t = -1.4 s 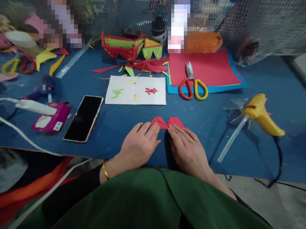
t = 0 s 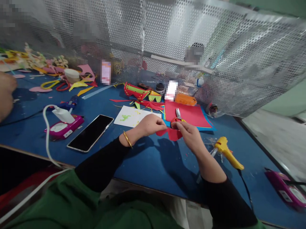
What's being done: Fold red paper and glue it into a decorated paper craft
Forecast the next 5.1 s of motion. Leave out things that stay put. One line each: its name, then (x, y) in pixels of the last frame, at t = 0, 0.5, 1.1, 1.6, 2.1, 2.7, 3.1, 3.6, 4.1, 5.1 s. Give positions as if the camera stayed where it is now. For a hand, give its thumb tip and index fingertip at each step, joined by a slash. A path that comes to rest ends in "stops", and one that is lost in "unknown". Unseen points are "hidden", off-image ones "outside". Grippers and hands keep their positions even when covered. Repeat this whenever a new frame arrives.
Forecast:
folded red paper: (170, 132) (169, 136) (168, 135) (168, 133) (169, 128) (179, 126) (179, 126) (173, 131) (170, 134) (175, 127)
left hand: (165, 128)/(164, 131) (168, 130)/(166, 134) (166, 130)/(163, 134) (164, 128)/(160, 134) (167, 125)/(163, 130) (168, 125)/(164, 130) (167, 124)/(164, 130) (173, 126)/(170, 129) (171, 128)/(169, 132) (170, 125)/(171, 122)
right hand: (176, 123)/(171, 127) (171, 131)/(172, 136) (173, 131)/(173, 135) (177, 129)/(182, 134) (178, 123)/(177, 127) (189, 120)/(190, 124) (191, 120)/(192, 124) (181, 123)/(183, 129) (172, 127)/(173, 130) (180, 127)/(181, 130)

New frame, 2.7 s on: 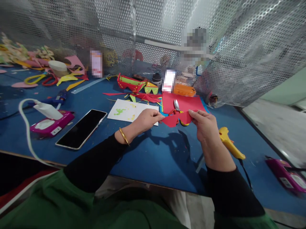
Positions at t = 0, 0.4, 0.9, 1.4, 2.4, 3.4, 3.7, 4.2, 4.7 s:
folded red paper: (177, 118) (177, 118) (170, 123) (167, 127) (172, 118) (162, 151) stops
left hand: (164, 117)/(160, 123) (164, 116)/(160, 123) (170, 117)/(167, 121) (168, 121)/(166, 125) (167, 117)/(168, 113) (158, 163)/(158, 164) (157, 164)/(159, 164) (159, 166)/(159, 166) (152, 155)/(160, 158)
right hand: (188, 111)/(188, 115) (189, 110)/(190, 114) (179, 114)/(181, 120) (168, 119)/(171, 122) (177, 119)/(179, 122) (167, 161)/(165, 163) (169, 162)/(165, 164) (169, 164)/(165, 165) (175, 176)/(170, 176)

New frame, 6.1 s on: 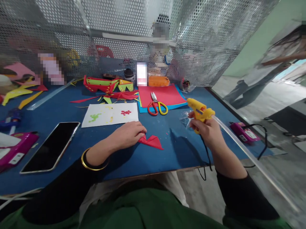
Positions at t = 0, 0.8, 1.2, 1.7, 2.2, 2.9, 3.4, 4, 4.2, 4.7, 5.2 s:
folded red paper: (150, 141) (148, 144) (146, 125) (147, 124) (139, 116) (136, 114) stops
yellow hot glue gun: (200, 111) (162, 108) (167, 107) (165, 109) (170, 111) (155, 125) stops
left hand: (144, 133)/(145, 136) (140, 141)/(137, 140) (142, 125)/(139, 125) (144, 124)/(143, 123) (138, 121)/(141, 122) (136, 119)/(137, 117) stops
right hand: (191, 120)/(189, 116) (153, 116)/(154, 113) (156, 111)/(160, 111) (153, 115)/(158, 112) (157, 116)/(159, 115) (148, 131)/(153, 132) (147, 131)/(154, 131) stops

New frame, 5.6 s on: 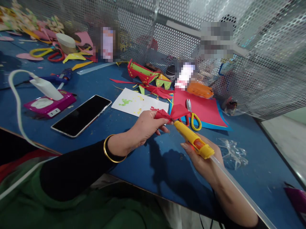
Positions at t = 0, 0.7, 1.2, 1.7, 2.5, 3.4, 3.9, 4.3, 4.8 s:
folded red paper: (171, 116) (171, 116) (171, 116) (171, 116) (171, 115) (171, 114) (174, 117) (179, 125) (180, 130)
yellow hot glue gun: (194, 140) (193, 140) (193, 141) (193, 140) (197, 139) (257, 142) (247, 155) stops
left hand: (170, 121)/(172, 122) (169, 121)/(171, 122) (169, 121)/(172, 122) (169, 121)/(171, 122) (169, 120)/(171, 120) (172, 119)/(171, 120) (174, 122)/(173, 123) (177, 129)/(175, 129) (182, 136)/(178, 137)
right hand: (182, 142)/(188, 148) (181, 144)/(188, 149) (181, 143)/(190, 151) (181, 142)/(188, 149) (183, 142)/(187, 147) (238, 147)/(252, 155) (241, 148)/(247, 145) (179, 135)/(193, 106) (181, 135)/(185, 120)

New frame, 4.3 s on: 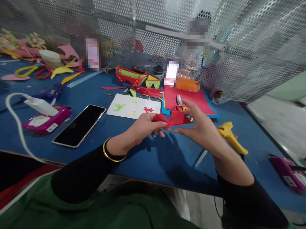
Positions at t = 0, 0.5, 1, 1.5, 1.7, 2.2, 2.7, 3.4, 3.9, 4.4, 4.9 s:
folded red paper: (170, 120) (172, 124) (171, 126) (171, 127) (173, 117) (169, 118) (169, 119) (169, 120) (169, 121) (172, 119) (170, 121)
left hand: (168, 124)/(167, 124) (174, 130)/(171, 131) (171, 130)/(168, 132) (170, 131)/(169, 130) (171, 120)/(166, 117) (174, 123)/(168, 123) (173, 122)/(166, 125) (170, 121)/(165, 126) (166, 113)/(162, 117) (157, 103)/(163, 119) (173, 122)/(165, 128)
right hand: (172, 129)/(180, 102) (173, 128)/(176, 115) (174, 129)/(175, 118) (174, 129)/(174, 120) (176, 124)/(179, 117) (171, 125)/(173, 119) (170, 126)/(172, 119) (169, 128)/(171, 121) (168, 129)/(170, 122) (171, 126)/(174, 119) (168, 128)/(170, 122)

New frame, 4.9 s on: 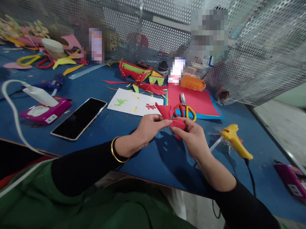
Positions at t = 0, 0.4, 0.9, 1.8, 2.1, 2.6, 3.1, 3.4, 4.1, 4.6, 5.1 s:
folded red paper: (172, 119) (172, 118) (172, 119) (177, 117) (177, 118) (176, 119) (168, 122) (167, 122) (167, 123) stops
left hand: (176, 120)/(167, 126) (176, 119)/(168, 125) (177, 119)/(167, 124) (171, 96)/(162, 105) (216, 122)/(207, 125) (167, 109)/(164, 126) (173, 121)/(163, 127) (170, 120)/(162, 126) (163, 112)/(157, 118) (158, 102)/(158, 115) (171, 122)/(163, 127)

